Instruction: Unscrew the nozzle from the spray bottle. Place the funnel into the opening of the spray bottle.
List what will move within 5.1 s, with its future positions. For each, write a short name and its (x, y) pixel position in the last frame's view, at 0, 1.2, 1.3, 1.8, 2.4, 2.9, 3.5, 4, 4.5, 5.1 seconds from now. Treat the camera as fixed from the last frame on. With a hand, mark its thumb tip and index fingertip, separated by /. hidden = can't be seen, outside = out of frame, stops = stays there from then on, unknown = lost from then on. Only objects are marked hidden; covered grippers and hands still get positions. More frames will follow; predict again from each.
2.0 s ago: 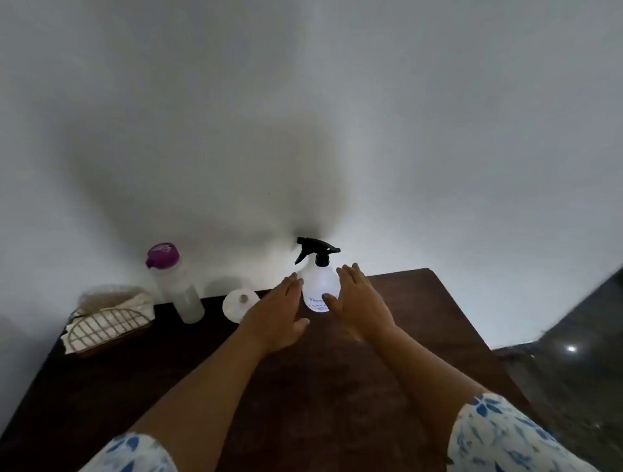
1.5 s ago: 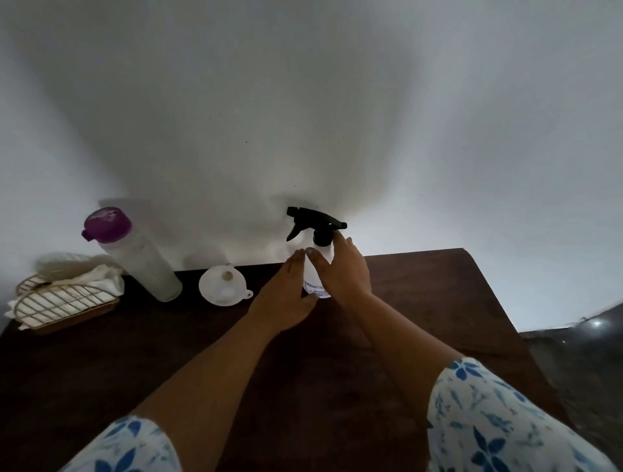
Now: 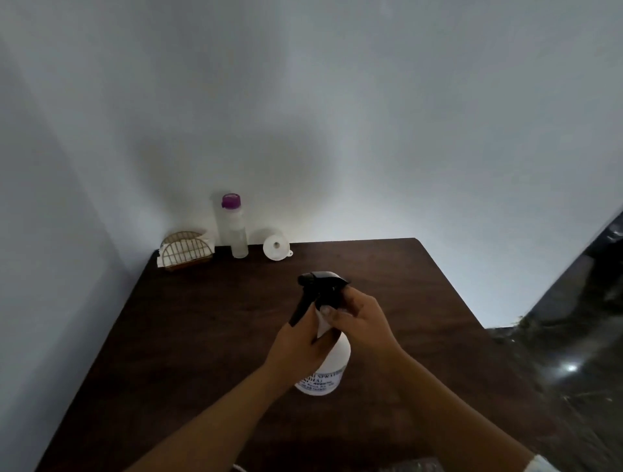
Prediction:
white spray bottle: (324, 360) (344, 371) (340, 369) (331, 357) (319, 352) (323, 358) (304, 363) (292, 367) (300, 353) (304, 361)
black spray nozzle with tube: (322, 290) (355, 305) (356, 303) (356, 279) (438, 230) (461, 244) (436, 241) (351, 291) (326, 321) (329, 324)
left hand: (336, 322)/(331, 290) (357, 331)/(348, 310) (354, 332)/(344, 312) (346, 323)/(331, 312) (334, 319)/(315, 310) (340, 325)/(321, 315) (318, 330)/(302, 327) (305, 340)/(289, 333) (313, 339)/(295, 326) (318, 347)/(299, 333)
right hand: (317, 308)/(318, 294) (339, 322)/(351, 289) (348, 318)/(348, 288) (345, 301)/(345, 270) (407, 248)/(414, 234) (431, 252)/(433, 248) (411, 247)/(413, 259) (355, 303)/(358, 305) (335, 327)/(345, 330) (334, 331)/(345, 333)

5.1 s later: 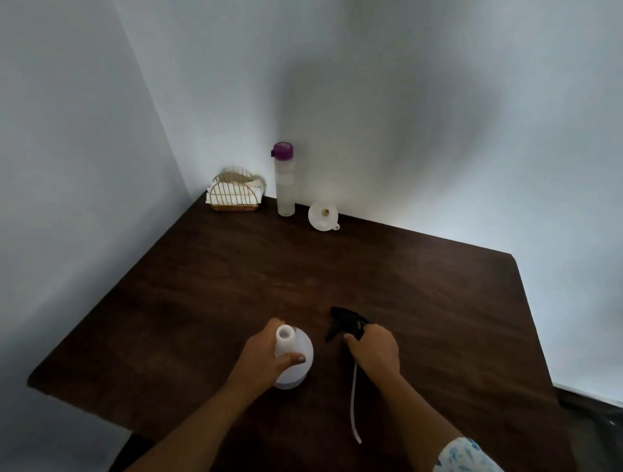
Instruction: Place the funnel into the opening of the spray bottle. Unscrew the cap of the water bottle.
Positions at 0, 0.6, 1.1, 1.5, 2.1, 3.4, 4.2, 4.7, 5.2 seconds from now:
white plastic funnel: (323, 216) (323, 216) (323, 216) (314, 221) (300, 254) (285, 310) (287, 318) (292, 325) (292, 325)
left hand: (307, 352)/(294, 326) (276, 292)/(273, 239) (300, 246)/(298, 219) (295, 248)/(292, 220) (299, 285)/(281, 226) (290, 339)/(279, 299) (288, 353)/(284, 314) (242, 302)/(252, 248) (270, 206)/(260, 180)
right hand: (345, 334)/(358, 343) (323, 265)/(350, 252) (318, 221)/(323, 204) (321, 221)/(322, 211) (305, 259)/(308, 230) (277, 316)/(295, 319) (253, 345)/(281, 339) (259, 236)/(287, 217) (267, 185)/(278, 148)

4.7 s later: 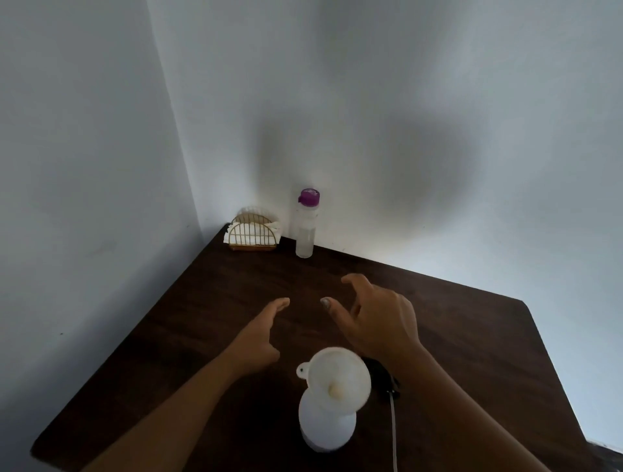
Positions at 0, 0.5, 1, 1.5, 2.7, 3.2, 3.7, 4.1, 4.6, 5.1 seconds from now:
clear water bottle: (306, 231) (306, 231) (303, 233) (287, 242) (255, 452) (240, 459) (238, 469) (238, 471) outside (252, 458)
purple bottle cap: (310, 198) (310, 198) (304, 204) (282, 210) (227, 402) (232, 452) (228, 432) outside (217, 470) (258, 460)
left hand: (281, 355)/(290, 298) (299, 252)/(288, 225) (305, 239)/(293, 216) (308, 241)/(287, 214) (293, 436)/(286, 403) outside/(272, 416) outside/(269, 436) outside/(270, 440) outside/(277, 437) outside/(275, 435)
right hand: (322, 296)/(339, 272) (298, 232)/(309, 197) (299, 206)/(300, 189) (269, 214)/(273, 196) (187, 396)/(232, 388) outside/(188, 414) (185, 464)/(203, 392) outside/(198, 434) outside/(190, 418) outside/(224, 456)

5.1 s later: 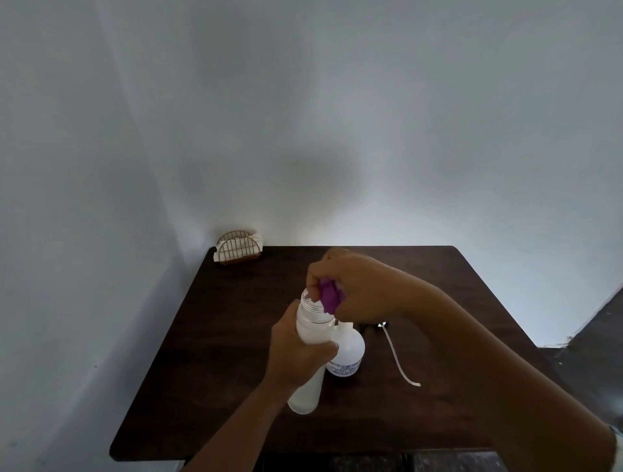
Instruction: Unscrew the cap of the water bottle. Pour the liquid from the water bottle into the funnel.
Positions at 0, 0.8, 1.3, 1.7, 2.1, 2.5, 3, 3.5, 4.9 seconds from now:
clear water bottle: (311, 356) (371, 358) (410, 357) (426, 347) (417, 332) (404, 310) (391, 298) (398, 295) (406, 288)
purple bottle cap: (330, 295) (402, 315) (423, 355) (419, 361) stops
left hand: (335, 345)/(327, 312) (403, 369)/(382, 326) (440, 372)/(416, 334) (457, 356)/(426, 322) (452, 332)/(414, 304) (384, 296)/(348, 271) (373, 310)/(325, 271) (371, 313)/(341, 284) (372, 318)/(337, 282)
right hand: (336, 310)/(312, 299) (394, 331)/(413, 326) (415, 364)/(422, 335) (424, 359)/(425, 327) (405, 354)/(401, 309) (391, 332)/(397, 286) (381, 313)/(377, 275) (383, 307)/(374, 274) (400, 318)/(384, 279)

